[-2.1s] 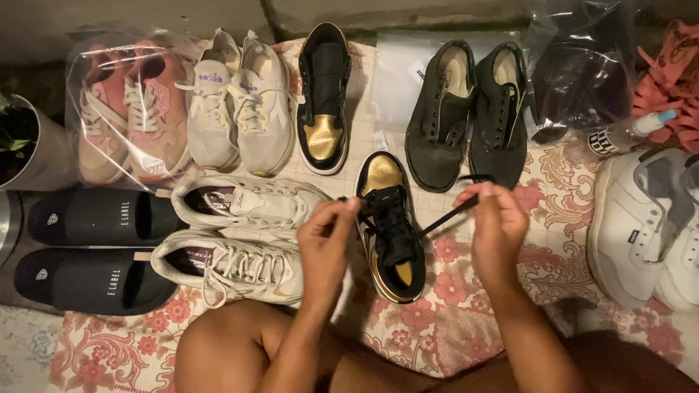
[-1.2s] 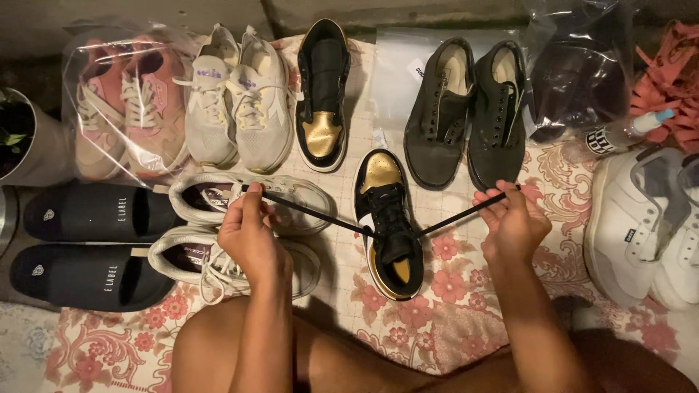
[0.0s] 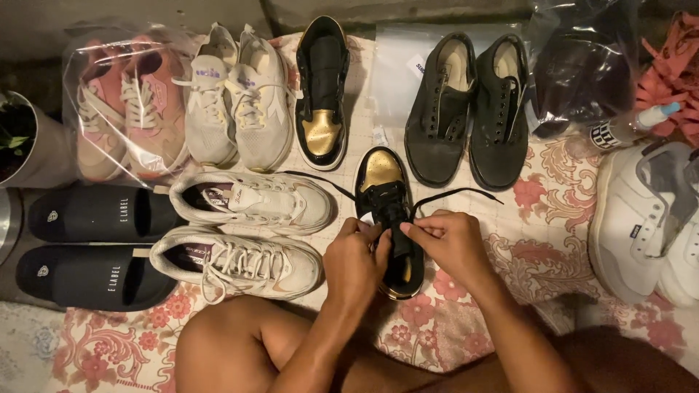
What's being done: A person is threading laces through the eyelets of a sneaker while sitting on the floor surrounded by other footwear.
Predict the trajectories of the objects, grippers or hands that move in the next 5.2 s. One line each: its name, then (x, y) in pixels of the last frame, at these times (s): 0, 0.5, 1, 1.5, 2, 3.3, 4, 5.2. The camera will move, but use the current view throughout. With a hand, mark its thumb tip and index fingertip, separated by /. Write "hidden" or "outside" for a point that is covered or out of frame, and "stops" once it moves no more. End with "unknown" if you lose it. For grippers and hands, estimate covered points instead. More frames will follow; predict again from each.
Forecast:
black shoelace: (391, 214) (390, 215) (390, 198) (394, 215) (396, 220) (393, 215) stops
left hand: (387, 237)/(382, 233) (370, 213)/(371, 221) (402, 211)/(399, 204) (376, 218)/(382, 207) (385, 222)/(383, 216) (374, 227)/(375, 216) (371, 225)/(374, 221) (378, 219)/(371, 214)
right hand: (408, 232)/(412, 224) (423, 210)/(420, 205) (391, 236)/(392, 237) (417, 247)/(419, 253) (454, 214)/(470, 224) (408, 219)/(409, 215) (410, 218)/(408, 213) (411, 207)/(409, 208)

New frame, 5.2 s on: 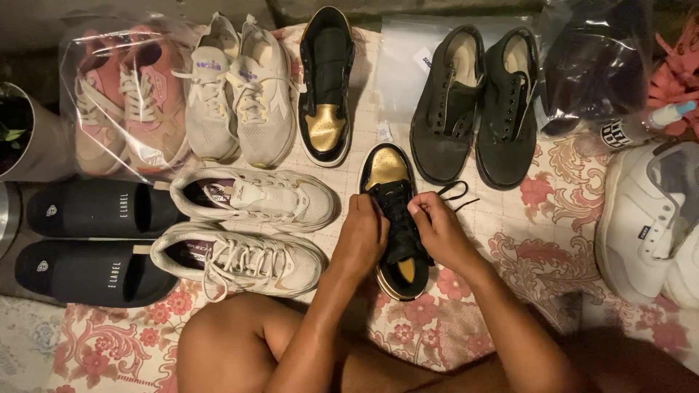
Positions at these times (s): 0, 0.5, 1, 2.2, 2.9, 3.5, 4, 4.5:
left hand: (381, 216)/(374, 212) (388, 207)/(381, 206) (376, 208)/(374, 209) (378, 211)/(382, 211) (389, 219)/(390, 216) stops
right hand: (415, 204)/(412, 205) (414, 204)/(411, 206) (414, 206)/(413, 206) (411, 206)/(405, 210) (408, 219)/(407, 213) (411, 214)/(412, 211) (417, 219)/(417, 216) (408, 226)/(420, 219)

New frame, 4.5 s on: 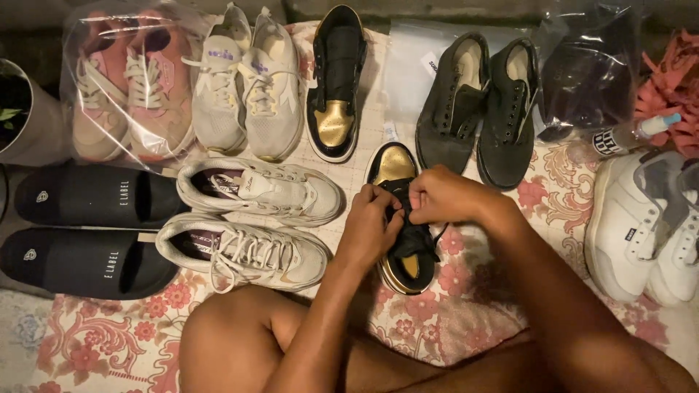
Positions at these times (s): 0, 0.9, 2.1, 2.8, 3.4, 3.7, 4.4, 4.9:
left hand: (401, 214)/(396, 210) (393, 213)/(394, 215) (405, 213)/(398, 208) (398, 211)/(393, 215) (390, 203)/(390, 208) (392, 211)/(392, 213) (401, 223)/(396, 219) (386, 226)/(387, 201)
right hand: (414, 223)/(425, 216) (418, 209)/(423, 215) (423, 213)/(418, 217) (423, 211)/(417, 217) (420, 211)/(418, 218) (420, 210)/(416, 218) (419, 220)/(423, 220) (417, 219)/(413, 216)

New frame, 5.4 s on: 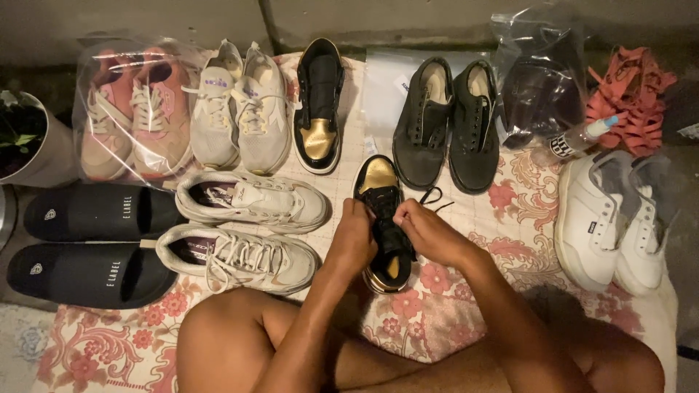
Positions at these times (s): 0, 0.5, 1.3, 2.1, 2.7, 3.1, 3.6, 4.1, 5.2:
left hand: (365, 238)/(367, 220) (369, 224)/(369, 223) (375, 223)/(371, 230) (377, 216)/(375, 226) (386, 237)/(386, 232) (383, 231)/(383, 228) (381, 238)/(376, 233) (387, 231)/(370, 238) (377, 232)/(379, 231)
right hand: (402, 222)/(403, 221) (406, 223)/(405, 221) (398, 224)/(399, 231) (403, 219)/(402, 228) (400, 238)/(405, 239) (397, 236)/(405, 238) (408, 239)/(415, 233) (405, 233)/(409, 234) (404, 227)/(403, 236)

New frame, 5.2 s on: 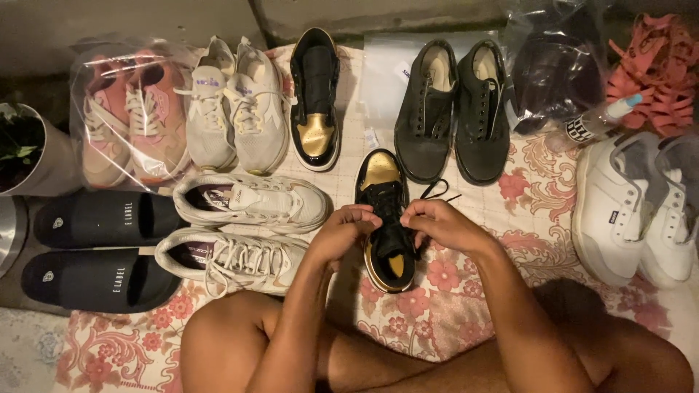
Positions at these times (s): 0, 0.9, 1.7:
left hand: (378, 227)/(381, 226) (374, 228)/(377, 223) (384, 246)/(388, 234)
right hand: (407, 220)/(407, 229) (410, 227)/(408, 220) (420, 238)/(419, 232)

